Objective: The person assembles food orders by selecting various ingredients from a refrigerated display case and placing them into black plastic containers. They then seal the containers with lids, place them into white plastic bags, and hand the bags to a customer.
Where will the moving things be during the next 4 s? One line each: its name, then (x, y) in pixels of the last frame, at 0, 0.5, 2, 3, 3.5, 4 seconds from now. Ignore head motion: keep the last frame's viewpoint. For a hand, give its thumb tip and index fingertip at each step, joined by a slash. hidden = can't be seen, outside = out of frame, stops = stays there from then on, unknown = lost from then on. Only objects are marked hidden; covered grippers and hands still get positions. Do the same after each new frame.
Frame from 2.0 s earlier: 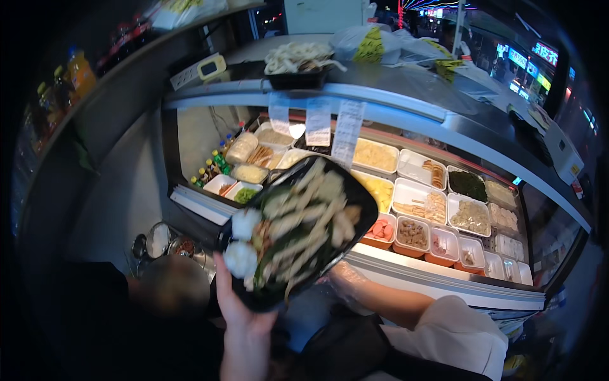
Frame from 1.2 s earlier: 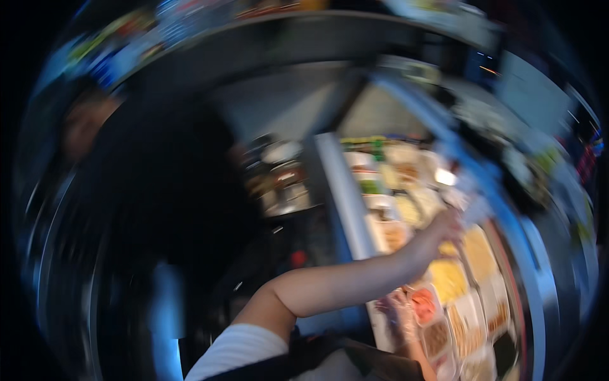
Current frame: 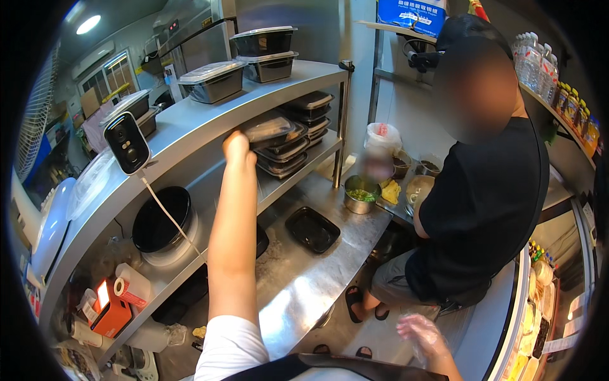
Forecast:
black container of chicken pieces: (266, 131) (373, 319) (278, 333) (313, 343) outside hidden
clear plastic lid: (266, 125) (376, 316) (251, 211) outside hidden hidden
left hand: (237, 126)/(238, 123) (324, 309)/(339, 314) (252, 309)/(269, 299) (276, 281)/(307, 294) (464, 375)/outside unknown
right hand: (409, 324)/(403, 320) (391, 267)/(386, 263) (299, 209)/(297, 203) (355, 376)/(356, 352) unknown

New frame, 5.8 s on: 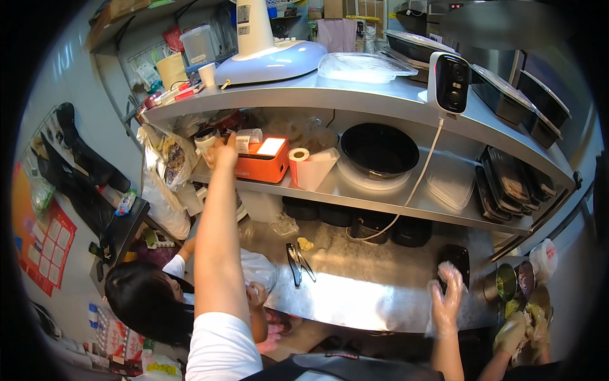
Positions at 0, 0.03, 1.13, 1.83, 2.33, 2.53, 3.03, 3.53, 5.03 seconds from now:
long paper receipt: (245, 140) (248, 140) (427, 363) hidden hidden hidden hidden hidden hidden
left hand: (233, 134)/(220, 140) (234, 134)/(225, 140) outside/(412, 380) unknown
right hand: (436, 289)/(442, 272) (437, 293)/(443, 277) outside unknown

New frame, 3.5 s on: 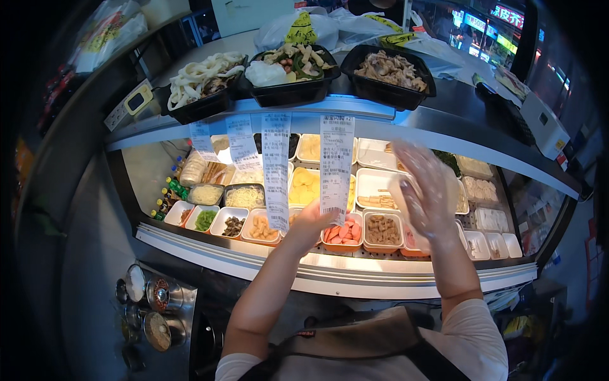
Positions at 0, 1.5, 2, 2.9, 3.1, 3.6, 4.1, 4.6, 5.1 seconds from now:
black container of yellow noodles: (245, 197) (245, 197) (245, 197) (253, 196) (264, 180) (273, 290) (338, 329) (365, 315) (394, 296)
clear plastic lid: (245, 196) (245, 196) (245, 196) (253, 195) (264, 178) (273, 288) (338, 326) (363, 311) (393, 293)
left hand: (336, 210)/(340, 205) (249, 374)/(244, 335) (252, 312)/(245, 309) (269, 314)/(264, 312) (271, 308)/(267, 306) (238, 301)/(252, 281) (326, 301)/(346, 301) (355, 289)/(376, 290) (393, 270)/(411, 275)
right hand: (404, 179)/(395, 149) (364, 259)/(359, 250) (307, 262)/(301, 256) (268, 175)/(272, 176) (281, 163)/(282, 164) (309, 264)/(305, 268) (338, 300)/(333, 285) (374, 282)/(374, 266) (413, 248)/(423, 248)

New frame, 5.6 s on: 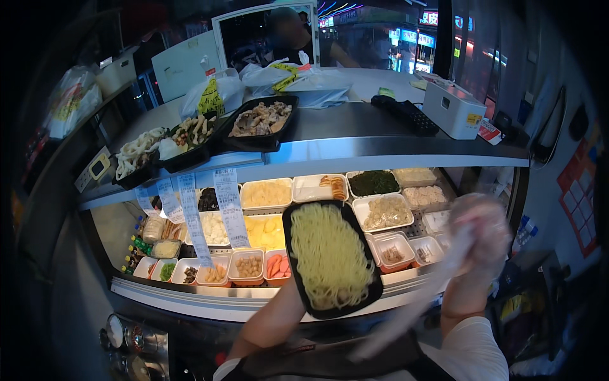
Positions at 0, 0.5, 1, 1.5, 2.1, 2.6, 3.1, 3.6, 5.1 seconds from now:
black container of yellow noodles: (331, 258) (375, 130) (356, 111) (356, 111) (356, 111) (356, 111) hidden hidden hidden
clear plastic lid: (414, 300) (391, 215) (373, 228) (322, 290) (237, 343) (165, 293) (217, 338) outside hidden
black container for thick white noodles: (139, 158) (139, 158) (139, 158) (118, 184) hidden hidden (136, 351) outside hidden
short paper receipt: (145, 200) (145, 200) (145, 200) (145, 200) (145, 200) (145, 200) (150, 295) outside hidden
left hand: (325, 234)/(350, 234) (336, 117)/(374, 110) (163, 201)/(180, 198) (112, 211)/(120, 201) outside outside outside/(157, 379) outside unknown
right hand: (473, 226)/(458, 218) (418, 152)/(420, 143) (404, 170)/(408, 143) (311, 259)/(301, 252) (220, 324)/(208, 323) (171, 246)/(177, 223) (188, 299)/(190, 300) outside outside

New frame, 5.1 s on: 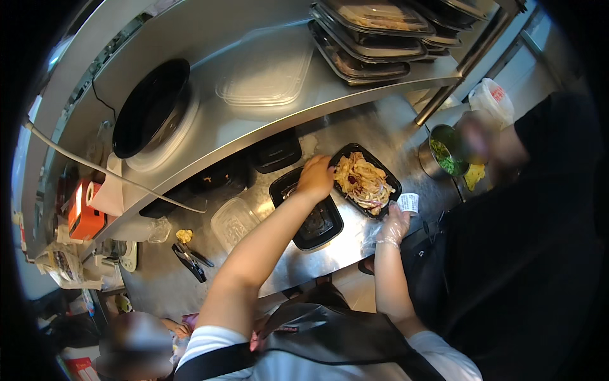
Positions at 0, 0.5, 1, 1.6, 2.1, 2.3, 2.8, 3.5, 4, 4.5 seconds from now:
short paper receipt: (408, 203) (413, 195) (177, 242) (136, 290) (65, 215) (81, 208) (71, 208) (141, 300) (128, 278) (128, 278)
black container for seasoned noodle salad: (364, 181) (343, 194) (181, 275) (161, 281) stops
left hand: (330, 170)/(328, 161) (305, 190)/(304, 183) (172, 288)/(170, 284) (170, 287)/(161, 271) (86, 214)/(82, 201) (92, 211)/(89, 195) (90, 205)/(87, 190) (160, 297)/(148, 295) (145, 285)/(144, 282) (88, 274)/(91, 276)
right hand: (392, 205)/(397, 203) (396, 207)/(404, 200) (202, 257)/(203, 249) (159, 274)/(161, 275) (178, 265)/(176, 261) (197, 259)/(197, 257) (205, 258)/(205, 253) (207, 257)/(189, 241) (208, 255)/(193, 235) (199, 263)/(194, 250)

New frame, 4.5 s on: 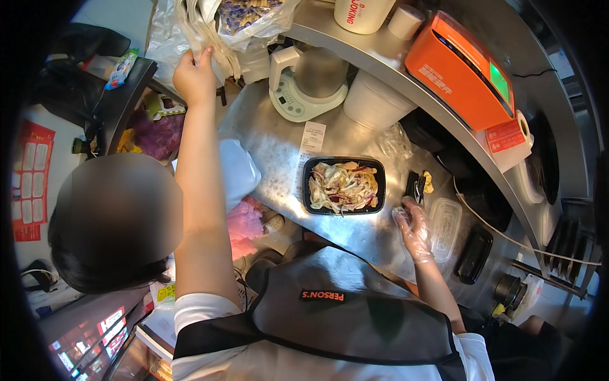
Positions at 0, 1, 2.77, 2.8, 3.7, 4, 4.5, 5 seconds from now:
clear plastic lid: hidden hidden (346, 190) (345, 190) (355, 195) (363, 198) (368, 201) (368, 201)
white plastic bag with yellow logo: hidden hidden hidden hidden hidden hidden (176, 29) (336, 146)
left hand: (210, 49)/(205, 54) (389, 107)/(393, 96) (313, 176)/(313, 164) (314, 178)/(316, 164) (353, 202)/(347, 170) (352, 209)/(348, 176) (182, 60)/(175, 60) (394, 175)/(394, 163)
right hand: (400, 215)/(407, 201) (397, 216)/(398, 209) (374, 180)/(379, 163) (374, 180)/(379, 163) (370, 192)/(381, 166) (377, 200)/(396, 173) (418, 209)/(433, 186) (389, 241)/(431, 189)

